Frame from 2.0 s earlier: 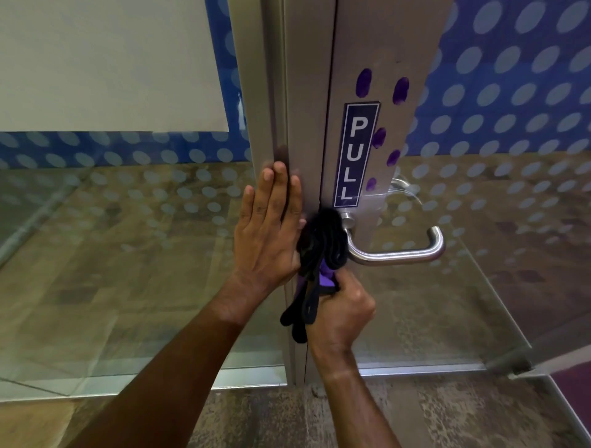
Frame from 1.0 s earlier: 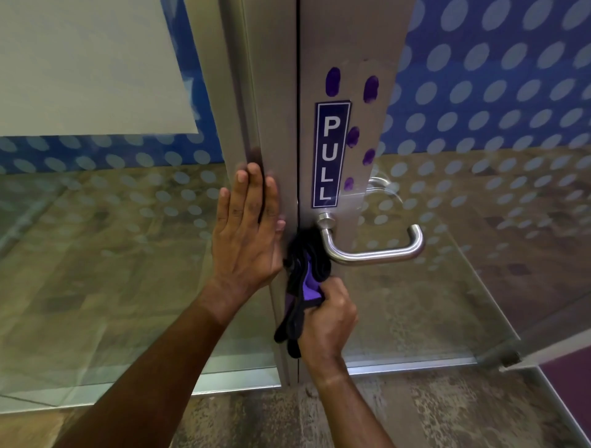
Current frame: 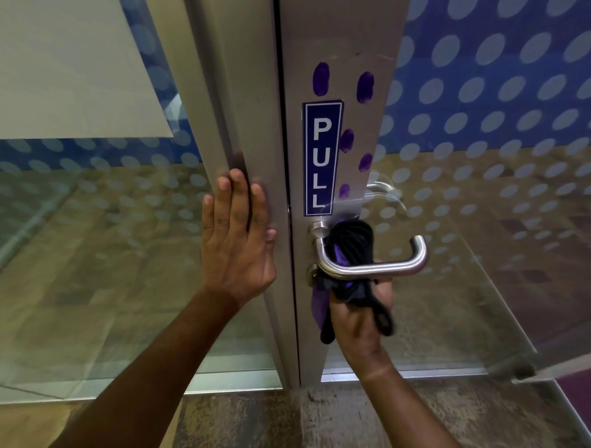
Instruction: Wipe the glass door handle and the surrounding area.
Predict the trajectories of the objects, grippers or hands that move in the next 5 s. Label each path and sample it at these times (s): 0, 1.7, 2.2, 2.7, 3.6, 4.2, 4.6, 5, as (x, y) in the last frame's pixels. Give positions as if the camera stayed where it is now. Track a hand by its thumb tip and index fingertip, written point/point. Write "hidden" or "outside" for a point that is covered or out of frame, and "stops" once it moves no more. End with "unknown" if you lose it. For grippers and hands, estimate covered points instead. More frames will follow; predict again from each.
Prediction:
purple towel with black trim: (346, 270) hidden hidden (398, 253) (384, 254) (382, 261) (381, 262) (373, 258)

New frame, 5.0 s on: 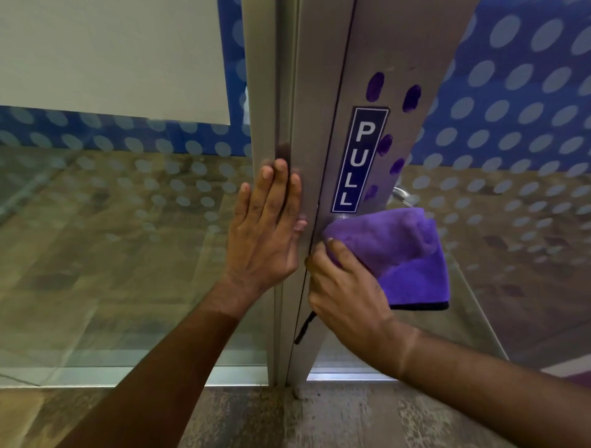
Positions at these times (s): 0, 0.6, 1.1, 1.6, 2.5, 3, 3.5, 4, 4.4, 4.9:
purple towel with black trim: (388, 257) (474, 292) (342, 308) (339, 290) (516, 151) (444, 147) (438, 162) (432, 177) (432, 167) (437, 171)
left hand: (299, 214)/(287, 170) (300, 213)/(288, 171) (301, 214)/(290, 170) (303, 214)/(292, 170) (318, 168)/(300, 98) stops
right hand: (323, 292)/(329, 279) (452, 275)/(430, 280) (360, 284)/(352, 272) (344, 275)/(340, 254) (479, 144)/(509, 100) (361, 143)/(375, 96) (363, 157)/(369, 119) (359, 173)/(361, 141) (365, 152)/(373, 115) (360, 162)/(365, 123)

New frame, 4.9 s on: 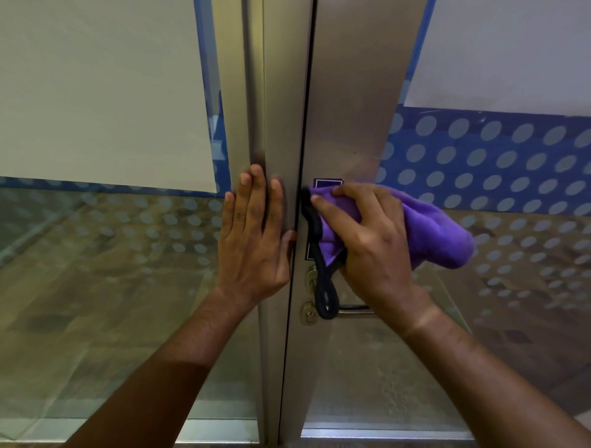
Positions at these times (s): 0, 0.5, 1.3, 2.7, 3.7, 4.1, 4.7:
purple towel with black trim: (384, 228) (417, 271) (368, 259) (362, 253) (450, 251) (442, 260) (361, 283)
right hand: (323, 220)/(325, 190) (418, 251)/(432, 215) (342, 242)/(341, 211) (323, 233)/(318, 209) (456, 220)/(477, 199) (428, 248)/(446, 239) (338, 275)/(332, 253)

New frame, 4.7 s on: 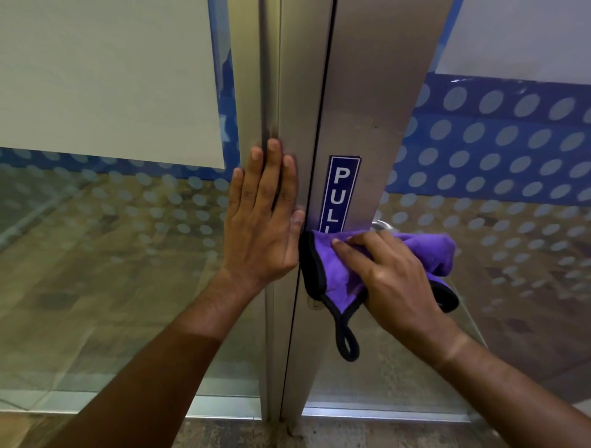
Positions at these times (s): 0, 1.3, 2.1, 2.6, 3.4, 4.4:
purple towel with black trim: (374, 268) (385, 229) (404, 183) (385, 249) (393, 251) (335, 266)
left hand: (298, 203)/(282, 151) (302, 202)/(281, 152) (294, 204)/(277, 151) (298, 202)/(280, 150) (297, 202)/(281, 152) (296, 261)/(268, 154)
right hand: (351, 259)/(344, 236) (358, 212)/(358, 181) (360, 162)/(368, 130) (340, 237)/(334, 224) (355, 242)/(348, 221) (312, 236)/(310, 228)

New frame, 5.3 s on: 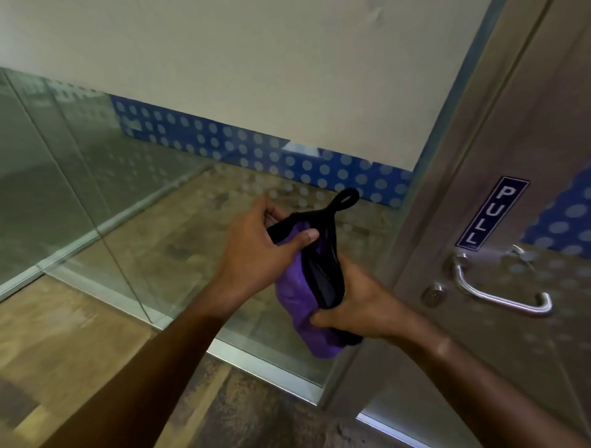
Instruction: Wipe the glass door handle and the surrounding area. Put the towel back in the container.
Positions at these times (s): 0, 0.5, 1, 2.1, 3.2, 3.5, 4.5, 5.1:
purple towel with black trim: (314, 277) (274, 313) (242, 394) hidden hidden hidden hidden hidden
left hand: (316, 233)/(288, 222) (227, 262)/(222, 266) (194, 353)/(211, 357) unknown
right hand: (305, 319)/(307, 253) (312, 301)/(301, 296) (264, 388)/(235, 428) unknown

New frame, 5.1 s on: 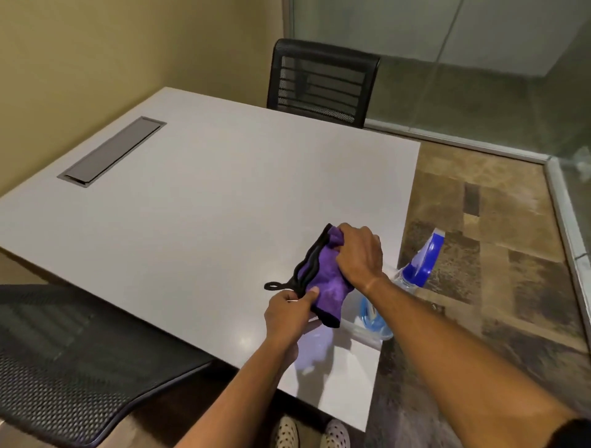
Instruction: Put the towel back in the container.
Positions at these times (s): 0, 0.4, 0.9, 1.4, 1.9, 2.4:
purple towel with black trim: (325, 275) (332, 280) (331, 278) (330, 279) (335, 273) (338, 274)
left hand: (317, 290)/(307, 304) (327, 286)/(310, 304) (331, 292)/(315, 295) (315, 293)/(308, 297) (319, 297)/(321, 287) (322, 290)/(322, 282)
right hand: (342, 243)/(339, 235) (347, 256)/(345, 244) (349, 261)/(339, 244) (342, 257)/(338, 248) (332, 275)/(330, 263) (318, 296)/(318, 271)

